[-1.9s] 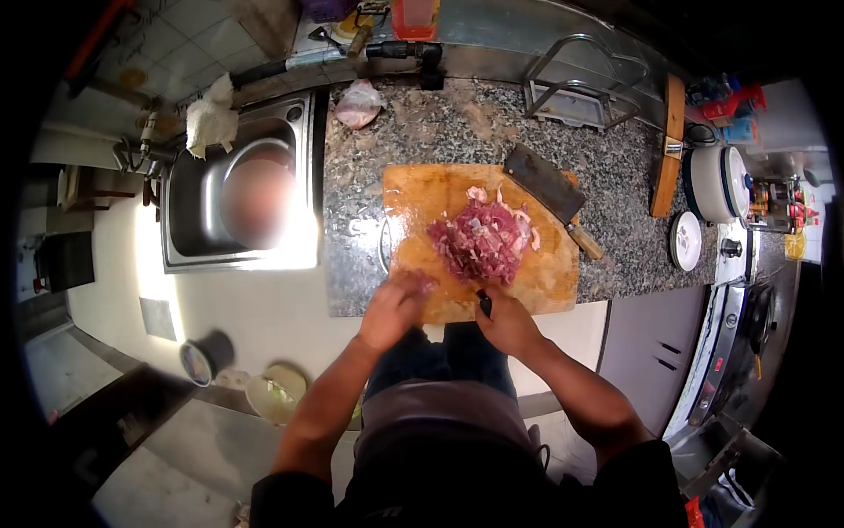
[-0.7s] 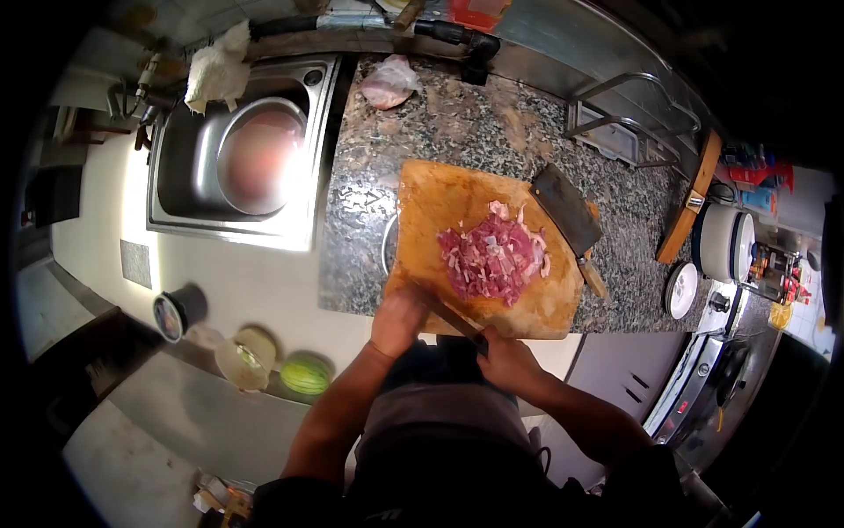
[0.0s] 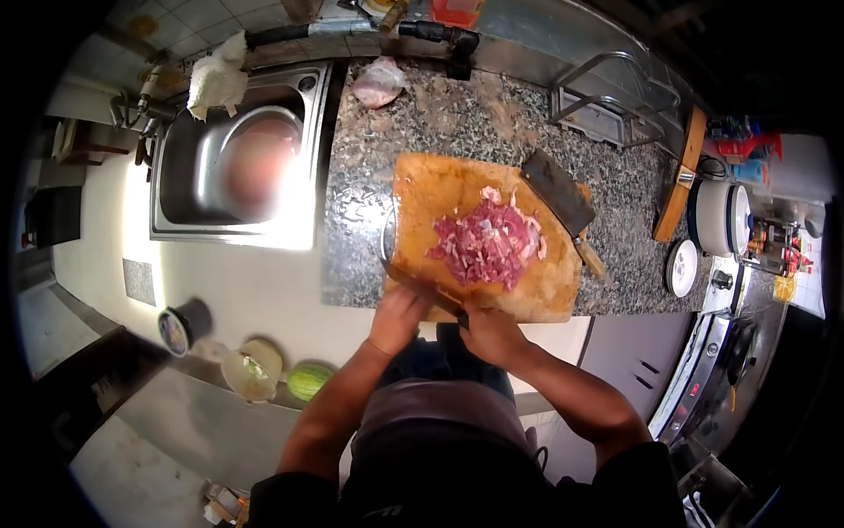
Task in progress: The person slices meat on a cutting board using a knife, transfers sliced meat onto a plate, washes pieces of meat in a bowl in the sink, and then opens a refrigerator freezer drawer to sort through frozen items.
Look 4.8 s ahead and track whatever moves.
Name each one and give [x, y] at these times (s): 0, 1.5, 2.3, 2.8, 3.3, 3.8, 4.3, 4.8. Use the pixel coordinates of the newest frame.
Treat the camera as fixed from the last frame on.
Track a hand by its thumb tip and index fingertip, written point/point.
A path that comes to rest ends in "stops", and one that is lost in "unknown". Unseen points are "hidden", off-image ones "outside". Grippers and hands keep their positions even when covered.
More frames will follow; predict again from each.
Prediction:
steel cleaver with black handle: [429, 293] [440, 246] [544, 290] [557, 264] [555, 272] stops
white plate with flower print: [682, 268] [682, 268] [682, 268] [682, 268] [682, 269] [678, 269] [641, 218] [639, 271]
left hand: [419, 307]/[431, 290] [424, 297]/[429, 287] [434, 272]/[438, 260] [457, 291]/[449, 274] [451, 305]/[439, 288] [443, 318]/[428, 301] [443, 251]/[438, 246] [443, 256]/[440, 245]
right hand: [463, 327]/[467, 308] [455, 284]/[465, 267] [538, 319]/[533, 322] [571, 311]/[581, 294] [676, 292]/[685, 286] [683, 294]/[679, 293] [653, 276]/[656, 268] [636, 310]/[638, 305]

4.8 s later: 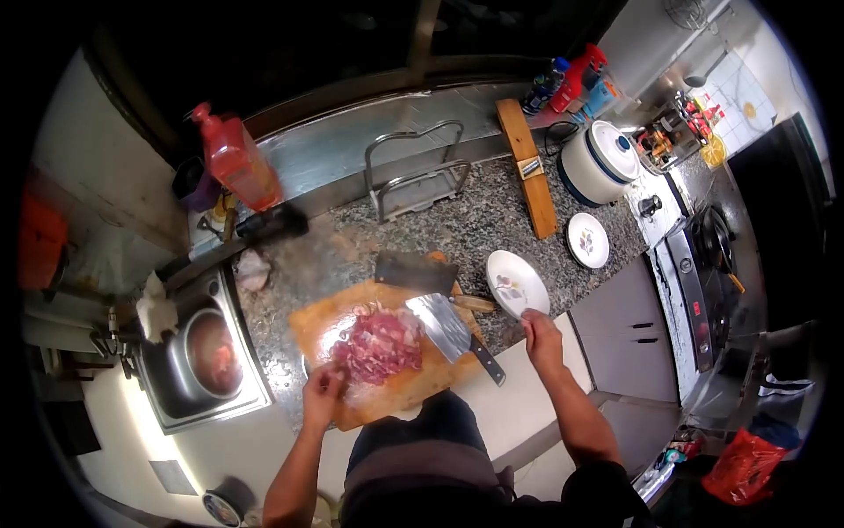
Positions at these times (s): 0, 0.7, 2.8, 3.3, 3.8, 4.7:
white plate with flower print: [517, 286] [517, 268] hidden hidden [514, 270] [514, 270]
left hand: [339, 374]/[337, 367] [367, 400]/[359, 395] unknown
right hand: [526, 322]/[525, 317] [517, 307]/[518, 298] unknown

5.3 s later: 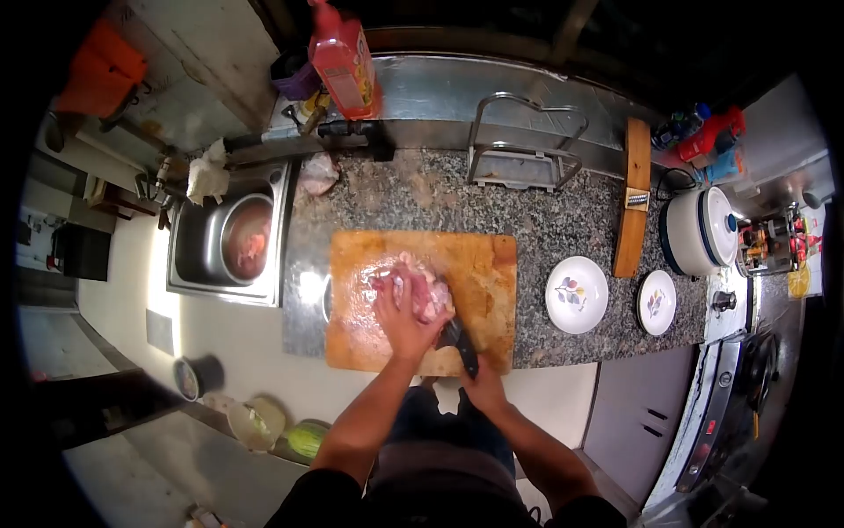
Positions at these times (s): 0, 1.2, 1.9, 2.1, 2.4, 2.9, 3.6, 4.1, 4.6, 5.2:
steel cleaver with black handle: [452, 327] [609, 323] [607, 340] [550, 344] [522, 327] [462, 321] [453, 326] [606, 315] [602, 321] [577, 399]
pile of sliced red meat: [417, 290] [589, 290] [580, 294] [580, 294] [580, 294] [580, 294] [580, 294] [583, 292] [575, 291] [575, 291]
left hand: [447, 315]/[408, 279] [593, 296]/[584, 273] [483, 314]/[483, 291] [424, 263]/[420, 238] [416, 301]/[421, 285] [414, 317]/[400, 281] [446, 300]/[440, 286] [588, 284]/[584, 271] [455, 309]/[449, 293] [530, 295]/[527, 292]
right hand: [464, 369]/[471, 359] [606, 373]/[610, 367] [600, 399]/[605, 392] [554, 396]/[563, 388] [523, 378]/[527, 378] [474, 374]/[483, 370] [463, 387]/[471, 377] [596, 368]/[600, 366] [601, 380]/[606, 375] [539, 439]/[541, 443]

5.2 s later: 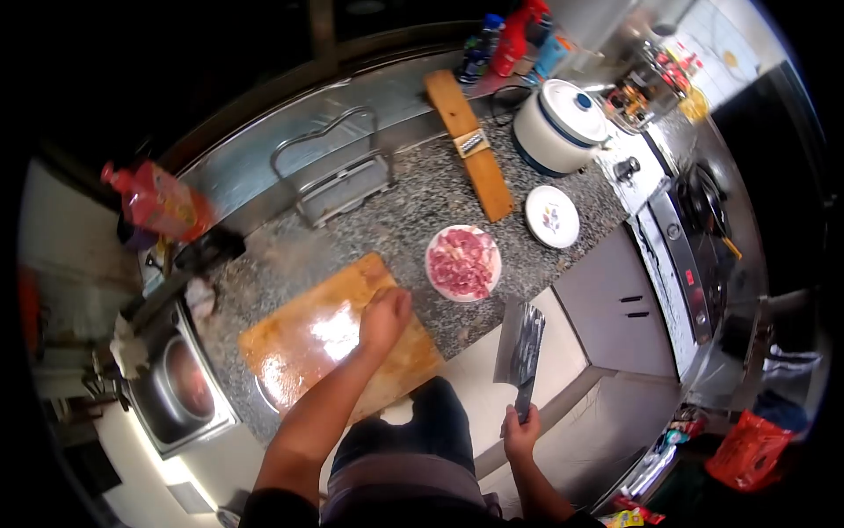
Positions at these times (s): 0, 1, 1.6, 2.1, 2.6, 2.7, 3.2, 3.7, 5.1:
steel cleaver with black handle: [521, 351] [394, 320] [323, 367] [342, 363] [345, 369] [350, 369] [401, 357] [365, 375] [296, 358]
chunk of raw pink meat: hidden [204, 384] [193, 392] [177, 392] [170, 393] [162, 389] [275, 360] [300, 373] [297, 386]
strip of pale fatty meat: hidden hidden hidden hidden hidden hidden [309, 346] [336, 345] [336, 345]
left hand: [408, 297]/[405, 295] [204, 397]/[194, 387] [180, 386]/[184, 378] [164, 391]/[167, 381] [162, 390]/[163, 380] [161, 394]/[162, 383] [272, 372]/[274, 353] [302, 391]/[287, 372] [298, 386]/[285, 372]
right hand: [509, 406]/[514, 407] [403, 397]/[407, 403] [333, 436]/[335, 444] [360, 427]/[365, 424] [363, 430]/[369, 428] [368, 429]/[374, 427] [420, 417]/[428, 408] [406, 424]/[409, 407] [326, 387]/[336, 377]

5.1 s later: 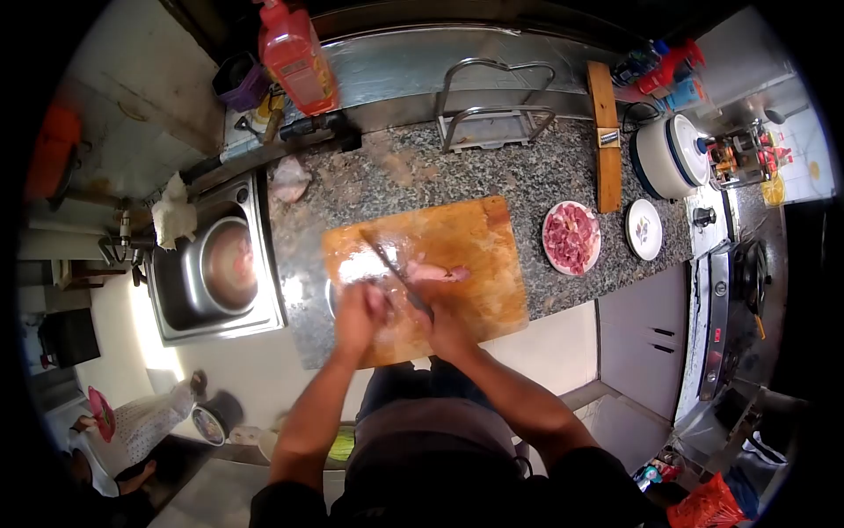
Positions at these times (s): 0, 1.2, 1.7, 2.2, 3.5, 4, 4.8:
steel cleaver with black handle: [396, 273] [496, 282] [478, 296] [485, 300] [477, 279] [475, 286] [482, 293]
chunk of raw pink meat: [377, 304] [357, 272] stops
strip of pale fatty meat: [437, 272] [443, 291] [433, 296] [434, 297] [437, 292] [432, 291] [437, 296]
left hand: [385, 303]/[375, 285] [467, 305]/[477, 286] [462, 307]/[474, 292] [470, 307]/[474, 300] [473, 300]/[479, 292] [468, 302]/[475, 289] [456, 304]/[454, 293]
right hand: [421, 313]/[430, 305] [522, 327]/[520, 307] [505, 335]/[506, 319] [506, 339]/[509, 321] [500, 320]/[500, 310] [496, 327]/[496, 318] [507, 316]/[510, 334]

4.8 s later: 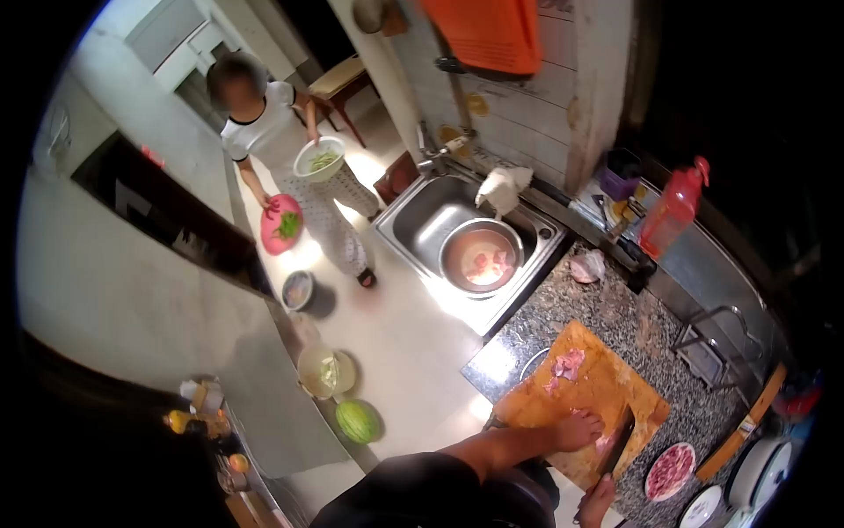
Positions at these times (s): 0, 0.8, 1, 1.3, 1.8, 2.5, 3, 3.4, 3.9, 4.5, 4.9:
steel cleaver with black handle: [616, 449] [616, 453] [606, 446] [601, 450] [627, 404] [621, 436] [596, 434] [603, 426] [606, 450] [587, 447] [583, 442]
left hand: [592, 440]/[598, 434] [590, 442]/[597, 440] [591, 447]/[600, 445] [590, 445]/[601, 442] [592, 443]/[604, 440] [587, 433]/[592, 428] [585, 430]/[588, 425] [578, 428]/[579, 427] [586, 418]/[588, 412] [569, 443]/[578, 436] [579, 442]/[592, 435]
right hand: [612, 475]/[598, 486] [598, 483]/[594, 483] [594, 476]/[593, 476] [591, 475]/[589, 477] [616, 441]/[612, 442] [608, 465]/[605, 464] [581, 467]/[580, 470] [593, 457]/[597, 456] [594, 475]/[594, 480] [587, 480]/[591, 475] [583, 475]/[591, 469]

